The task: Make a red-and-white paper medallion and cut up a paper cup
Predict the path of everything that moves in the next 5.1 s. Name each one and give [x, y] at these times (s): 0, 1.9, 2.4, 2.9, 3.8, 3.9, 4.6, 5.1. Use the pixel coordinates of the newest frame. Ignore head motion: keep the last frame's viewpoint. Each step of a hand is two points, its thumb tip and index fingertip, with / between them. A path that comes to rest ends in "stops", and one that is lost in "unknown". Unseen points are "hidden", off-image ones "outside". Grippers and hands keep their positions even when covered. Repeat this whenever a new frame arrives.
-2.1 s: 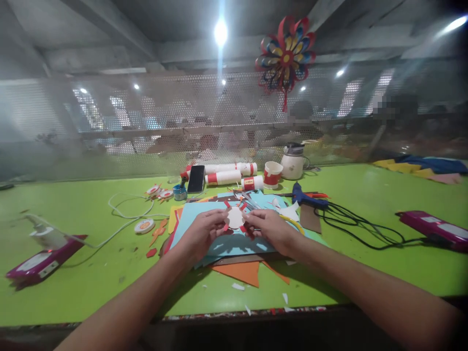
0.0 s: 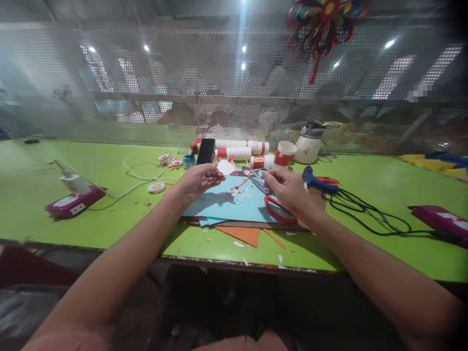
red-and-white paper medallion: [225, 168] [221, 167] [224, 168] [228, 169] [240, 180] [240, 181] [241, 183] [244, 177]
left hand: [219, 164]/[221, 168] [213, 169]/[217, 165] [213, 170]/[219, 167] [220, 169]/[220, 170] [232, 180]/[235, 182] [232, 180]/[235, 181] [233, 182]/[236, 185] [231, 173]/[234, 181]

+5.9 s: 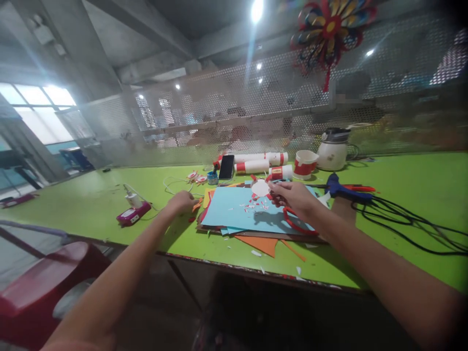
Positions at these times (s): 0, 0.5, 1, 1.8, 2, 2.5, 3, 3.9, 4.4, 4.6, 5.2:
red-and-white paper medallion: [260, 188] [262, 186] [262, 187] [263, 190] [263, 192] [261, 192] [259, 195] [268, 209] [267, 210] [268, 210] [256, 201]
pointed orange paper cutout: [196, 206] [197, 204] [196, 199] [261, 186] [259, 187] [262, 189] [259, 192] [263, 210] [264, 211] [264, 210] [254, 200]
left hand: [198, 201]/[196, 199] [197, 206]/[196, 204] [199, 202]/[194, 200] [259, 185]/[258, 185] [256, 185]/[257, 184] [254, 182]/[248, 181] [266, 194]/[256, 198] [273, 208]/[266, 213] [273, 208]/[269, 210] [272, 208]/[266, 210] [260, 198]/[255, 199]
right hand: [267, 184]/[270, 194] [269, 181]/[273, 191] [268, 182]/[272, 192] [264, 187]/[270, 197] [264, 187]/[268, 197] [264, 187]/[269, 196] [262, 192]/[266, 200] [267, 194]/[268, 197] [266, 197]/[269, 200] [266, 194]/[268, 197] [258, 197]/[266, 204]

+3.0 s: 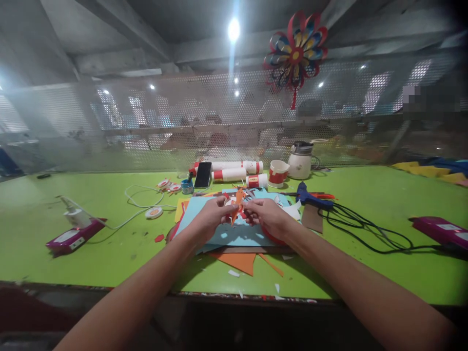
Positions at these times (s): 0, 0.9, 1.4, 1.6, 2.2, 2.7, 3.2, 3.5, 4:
red-and-white paper medallion: [237, 207] [246, 222] [246, 222] [246, 222] [233, 213] [236, 214] [236, 211] [241, 211] [235, 208]
pointed orange paper cutout: [237, 205] [241, 224] [242, 224] [242, 224] [232, 213] [235, 214] [236, 211] [237, 209] [224, 204]
left hand: [244, 205]/[234, 210] [252, 221]/[244, 226] [252, 221]/[247, 223] [251, 220]/[244, 223] [238, 210]/[233, 210] [238, 211]/[233, 212] [229, 207]/[233, 210] [233, 206]/[238, 210] [228, 203]/[233, 201]

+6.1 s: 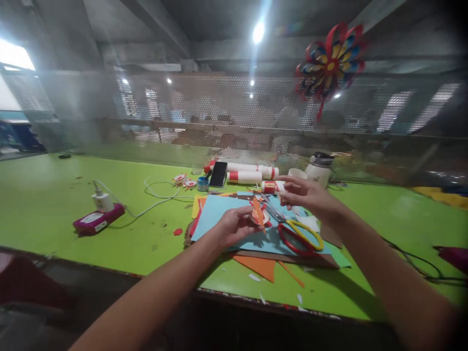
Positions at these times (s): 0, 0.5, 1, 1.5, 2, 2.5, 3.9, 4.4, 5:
white paper cup bottom with orange print: [280, 187] [275, 203] [276, 201] [282, 197] [282, 196] [282, 199] [279, 201] [270, 208] [267, 211]
left hand: [254, 210]/[260, 210] [253, 207]/[262, 206] [254, 207]/[261, 206] [252, 206]/[258, 207] [252, 207]/[259, 205] [252, 208]/[258, 207] [253, 208]/[260, 207] [260, 211]/[266, 209] [264, 214]/[268, 212]
right hand: [279, 197]/[273, 182] [277, 216]/[271, 194] [280, 211]/[274, 191] [288, 208]/[279, 190] [280, 207]/[279, 187] [278, 206]/[279, 190] [276, 205]/[278, 188] [268, 209]/[269, 207] [262, 214]/[269, 211]

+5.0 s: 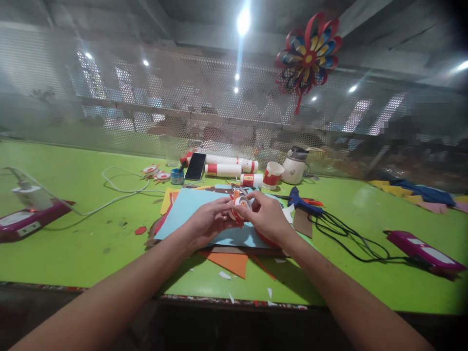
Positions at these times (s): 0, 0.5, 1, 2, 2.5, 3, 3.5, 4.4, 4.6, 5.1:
left hand: [237, 207]/[241, 204] [239, 206]/[245, 201] [238, 204]/[244, 200] [234, 201]/[241, 196] [233, 199]/[239, 198] [232, 197]/[239, 199] [233, 197]/[240, 192] [232, 199]/[238, 187] stops
right hand: [235, 206]/[244, 204] [236, 205]/[244, 202] [237, 204]/[243, 202] [239, 215]/[237, 194] [241, 211]/[241, 193] [240, 212]/[238, 194] [242, 213]/[240, 189] stops

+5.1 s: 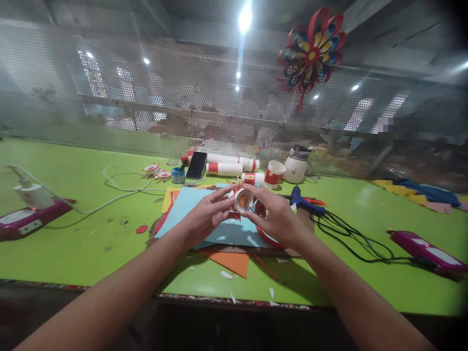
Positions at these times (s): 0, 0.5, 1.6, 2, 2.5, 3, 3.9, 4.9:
left hand: [236, 199]/[243, 186] [236, 198]/[242, 187] [236, 198]/[243, 183] [235, 196]/[243, 180] [236, 196]/[245, 181] [238, 196]/[245, 182] [238, 197]/[247, 196] [237, 197]/[247, 201]

